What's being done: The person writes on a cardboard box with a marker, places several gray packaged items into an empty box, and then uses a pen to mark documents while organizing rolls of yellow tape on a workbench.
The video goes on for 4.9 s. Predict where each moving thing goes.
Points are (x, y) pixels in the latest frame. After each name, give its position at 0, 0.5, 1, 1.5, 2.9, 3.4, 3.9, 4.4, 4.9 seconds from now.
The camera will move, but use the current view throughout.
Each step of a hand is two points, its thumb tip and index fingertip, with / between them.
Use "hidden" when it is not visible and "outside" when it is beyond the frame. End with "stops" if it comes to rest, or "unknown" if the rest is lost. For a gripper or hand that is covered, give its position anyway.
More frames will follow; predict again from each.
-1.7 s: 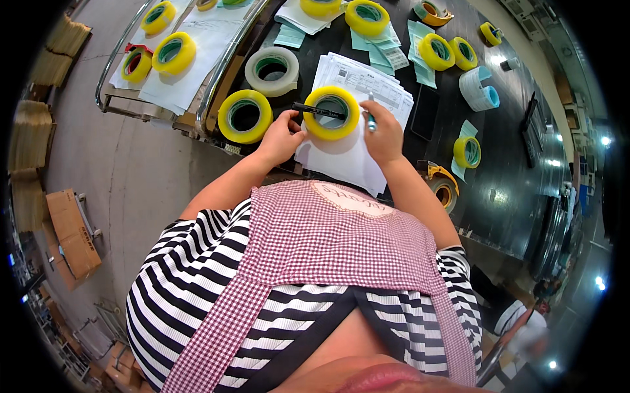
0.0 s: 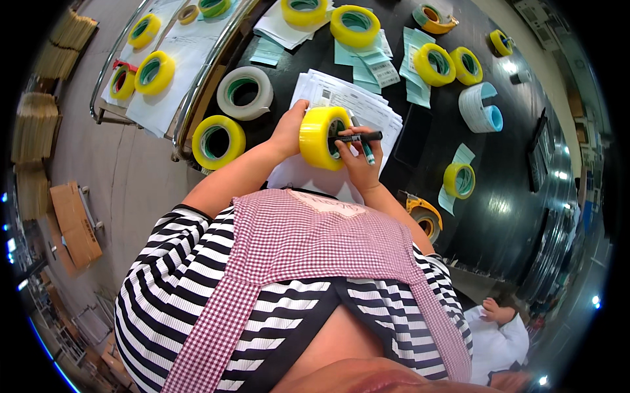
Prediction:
yellow tape roll: (324, 138) (323, 153) stops
black marker: (358, 138) (346, 151) (308, 154) stops
teal pen: (364, 144) (352, 153) (354, 154) (454, 138) (353, 152) (335, 141) (352, 150) (365, 151) (370, 163)
printed paper sheet: (335, 140) (237, 119) (235, 106) (298, 90) (191, 98) (165, 91) (170, 80) stops
yellow tape roll: (155, 73) (155, 73) (155, 73) (155, 73) (155, 73) (155, 73) (144, 46) (169, 71) (157, 67)
left hand: (317, 117)/(312, 110) (215, 99)/(211, 83) (209, 86)/(203, 68) (302, 67)/(294, 40) (185, 83)/(185, 63) (180, 85)/(172, 83) (172, 58)/(161, 54) (178, 90)/(181, 88) (193, 82)/(194, 72)
right hand: (337, 145)/(353, 131) (341, 157)/(344, 143) (347, 156)/(349, 143) (471, 147)/(456, 123) (358, 145)/(358, 138) (344, 142)/(342, 132) (354, 152)/(356, 143) (363, 150)/(368, 144) (373, 168)/(375, 159)

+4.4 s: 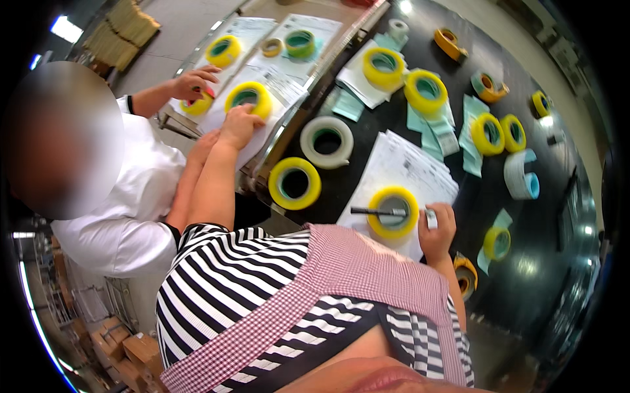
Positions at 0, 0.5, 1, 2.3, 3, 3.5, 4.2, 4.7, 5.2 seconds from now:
teal pen: (429, 214) (435, 229) (445, 210) (398, 216) (379, 219) stops
printed paper sheet: (297, 47) (297, 47) (297, 47) (297, 47) (297, 47) (297, 47) (357, 135) (416, 150) (434, 181)
left hand: (254, 122)/(256, 121) (275, 120)/(277, 110) (365, 209)/(369, 199) (355, 222)/(364, 199) (366, 192)/(369, 185) (352, 197)/(353, 192) (328, 189)/(327, 184) (338, 188)/(337, 184) (359, 182)/(361, 175)
right hand: (424, 212)/(430, 207) (430, 228)/(434, 220) (429, 219)/(433, 203) (406, 220)/(399, 215) (422, 221)/(426, 210) (418, 189)/(420, 173) (392, 146)/(394, 138) (448, 166)/(449, 156) (464, 192)/(465, 182)

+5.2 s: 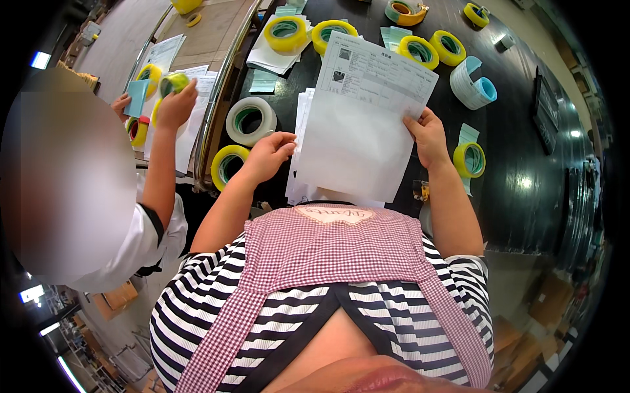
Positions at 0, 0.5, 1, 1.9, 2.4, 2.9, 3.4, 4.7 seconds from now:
yellow tape roll: (316, 157) (311, 151) (315, 143) (314, 165) (310, 163) (320, 157) (332, 159) (325, 173)
printed paper sheet: (364, 116) (375, 127) (378, 131) (382, 140) (388, 134) (345, 148) stops
left hand: (293, 145)/(296, 138) (320, 149)/(319, 141) (320, 149)/(318, 136) (305, 157)/(300, 142) (296, 157)/(292, 138) (306, 152)/(303, 135) (321, 155)/(317, 136) (312, 167)/(306, 149)
right hand: (404, 117)/(403, 107) (410, 125)/(408, 115) (412, 128)/(410, 118) (423, 132)/(415, 125) (426, 121)/(419, 116) (387, 144)/(386, 136) (381, 147)/(382, 135) (378, 152)/(386, 136)

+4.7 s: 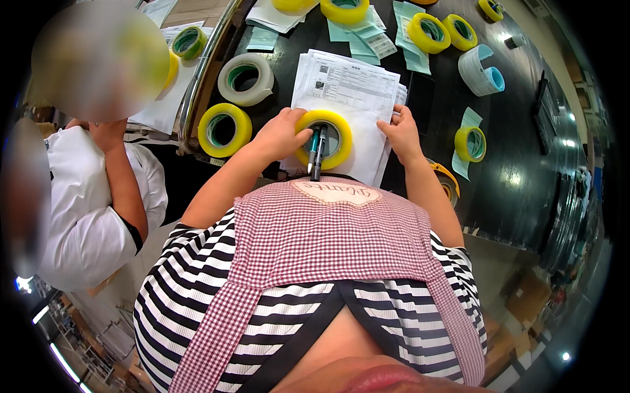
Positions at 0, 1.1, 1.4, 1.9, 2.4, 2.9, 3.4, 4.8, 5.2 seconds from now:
left hand: (309, 132)/(303, 113) (310, 131)/(302, 110) (309, 130)/(303, 110) (311, 129)/(305, 109) (313, 128)/(307, 108) (313, 125)/(303, 106) (260, 214)/(253, 201) (239, 265)/(238, 267) (246, 253)/(243, 256)
right hand: (379, 124)/(389, 109) (333, 175)/(319, 161) (333, 176)/(318, 160) (330, 169)/(321, 148) (331, 167)/(326, 152) (332, 165)/(326, 141) (336, 207)/(334, 200) (277, 250)/(274, 239) (348, 217)/(345, 205)

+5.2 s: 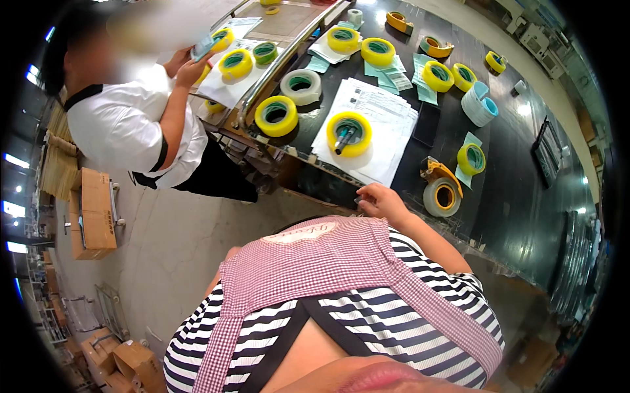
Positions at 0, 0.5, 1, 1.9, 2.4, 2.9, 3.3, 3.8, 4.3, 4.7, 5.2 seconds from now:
printed paper sheet: (363, 130) (363, 130) (363, 130) (363, 130) (364, 129) (364, 129) (364, 131) (359, 125) (363, 129) (365, 126) (349, 135)
left hand: (253, 251)/(249, 255) (288, 214)/(284, 223) (315, 148)/(313, 151) (325, 121)/(325, 120) (325, 121)/(324, 119) (324, 121)/(324, 120) (325, 121)/(324, 120) (331, 116)/(325, 99) (339, 127)/(331, 112) (341, 124)/(336, 116) (333, 126)/(331, 117)
right hand: (362, 205)/(361, 194) (405, 170)/(404, 158) (447, 194)/(463, 164) (396, 115)/(396, 110) (398, 120)/(397, 116) (400, 120)/(397, 116) (399, 120)/(397, 116) (394, 136)/(391, 134) (394, 144)/(397, 129) (392, 141)/(391, 134) (389, 148)/(383, 145)

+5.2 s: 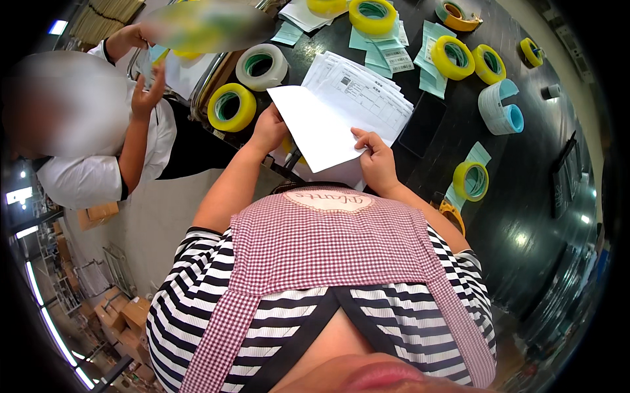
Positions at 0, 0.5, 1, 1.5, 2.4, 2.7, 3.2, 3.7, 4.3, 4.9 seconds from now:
left hand: (298, 117)/(298, 103) (284, 92)/(287, 81) (298, 104)/(300, 104) stops
right hand: (366, 151)/(358, 147) (366, 150)/(360, 146) (414, 114)/(410, 105) (395, 127)/(410, 112) (406, 114)/(408, 100) (405, 113)/(409, 105) stops

